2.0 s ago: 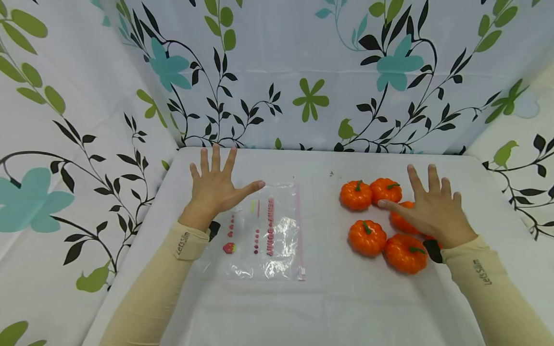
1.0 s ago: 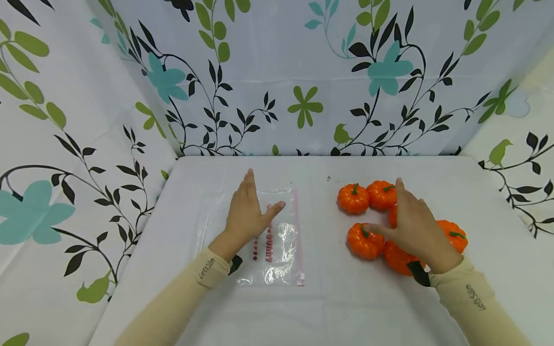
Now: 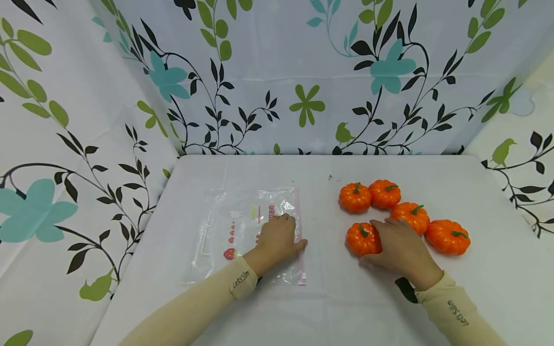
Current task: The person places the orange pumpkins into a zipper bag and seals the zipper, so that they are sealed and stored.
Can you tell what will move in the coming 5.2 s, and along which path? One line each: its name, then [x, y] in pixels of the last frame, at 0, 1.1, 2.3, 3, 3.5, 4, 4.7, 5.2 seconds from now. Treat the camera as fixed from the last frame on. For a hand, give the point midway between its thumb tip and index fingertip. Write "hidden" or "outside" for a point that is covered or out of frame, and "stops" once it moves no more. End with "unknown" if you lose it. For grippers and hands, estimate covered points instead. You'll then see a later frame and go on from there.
clear zipper bag: [248, 235] [246, 232] [251, 226] [243, 225] [241, 225] [241, 228] [246, 228] [249, 226]
small orange pumpkin: [364, 239] [312, 214] [304, 234] [298, 228] [291, 225] [282, 221] [259, 232] [255, 231]
left hand: [293, 236] [289, 234] [287, 226] [291, 228] [288, 228] [286, 226] [290, 224] [293, 224]
right hand: [361, 243] [309, 214] [297, 233] [294, 231] [293, 228] [292, 225] [294, 224] [290, 230]

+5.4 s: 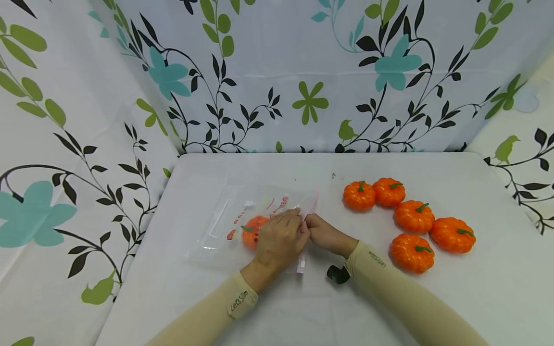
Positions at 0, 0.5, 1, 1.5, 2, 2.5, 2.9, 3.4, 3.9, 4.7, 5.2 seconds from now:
small orange pumpkin: [412, 253] [412, 253] [412, 253] [412, 253] [403, 252] [350, 232] [316, 228] [303, 229] hidden hidden [268, 230]
right hand: [295, 231] [347, 217] [411, 233] [414, 254] [400, 252] [349, 232] [314, 228] [295, 231] [287, 234] [302, 226] [293, 230]

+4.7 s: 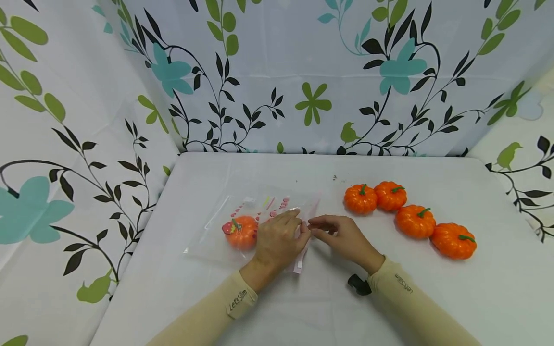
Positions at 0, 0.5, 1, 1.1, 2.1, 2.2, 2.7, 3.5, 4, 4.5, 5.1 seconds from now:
small orange pumpkin: hidden [269, 231] [255, 243] stops
small orange pumpkin: [360, 199] [360, 199] [360, 199] [360, 199] [360, 199] [360, 199] [361, 201] [344, 208] [320, 219] [305, 221] [283, 214]
right hand: [303, 228] [294, 232] [287, 235] [293, 231] [356, 192] [355, 193] [359, 202] [341, 208] [316, 220] [298, 223] [287, 221]

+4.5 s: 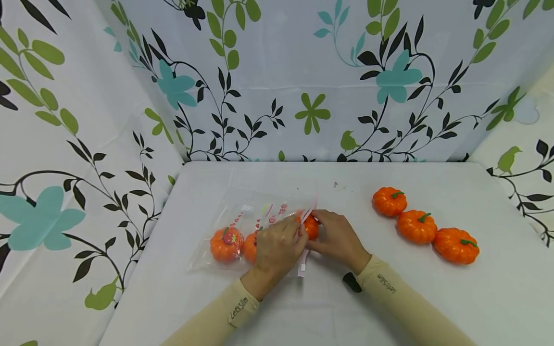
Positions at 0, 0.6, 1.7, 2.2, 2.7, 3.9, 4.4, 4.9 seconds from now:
small orange pumpkin: [306, 226] [284, 220] [274, 220] [261, 217] [256, 219] stops
right hand: [299, 229] [288, 227] [294, 231] [283, 227] unknown

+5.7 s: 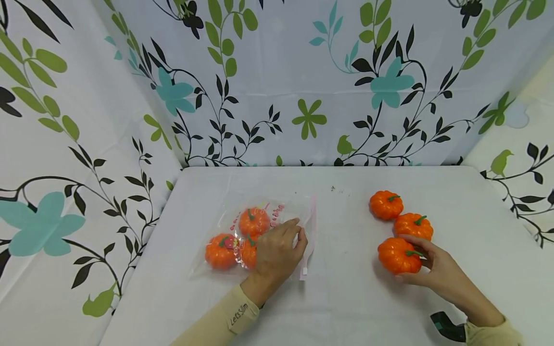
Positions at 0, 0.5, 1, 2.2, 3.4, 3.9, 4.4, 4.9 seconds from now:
small orange pumpkin: [400, 257] [353, 243] [318, 233] [294, 226] [278, 226] [279, 226] [273, 221] [267, 216]
right hand: [391, 253] [347, 241] [310, 233] [290, 227] [293, 227] [298, 242] unknown

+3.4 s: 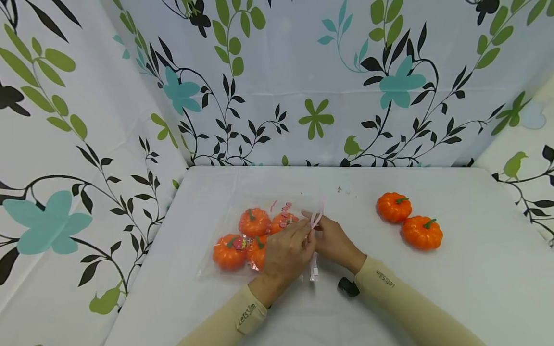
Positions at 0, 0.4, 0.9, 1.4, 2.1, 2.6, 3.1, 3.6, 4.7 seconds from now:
small orange pumpkin: [284, 228] [285, 227] [279, 222] [273, 217] stops
small orange pumpkin: [422, 233] [422, 233] [422, 233] [422, 233] [422, 233] [422, 233] [423, 233] [423, 234] [364, 241]
right hand: [299, 229] [303, 244] unknown

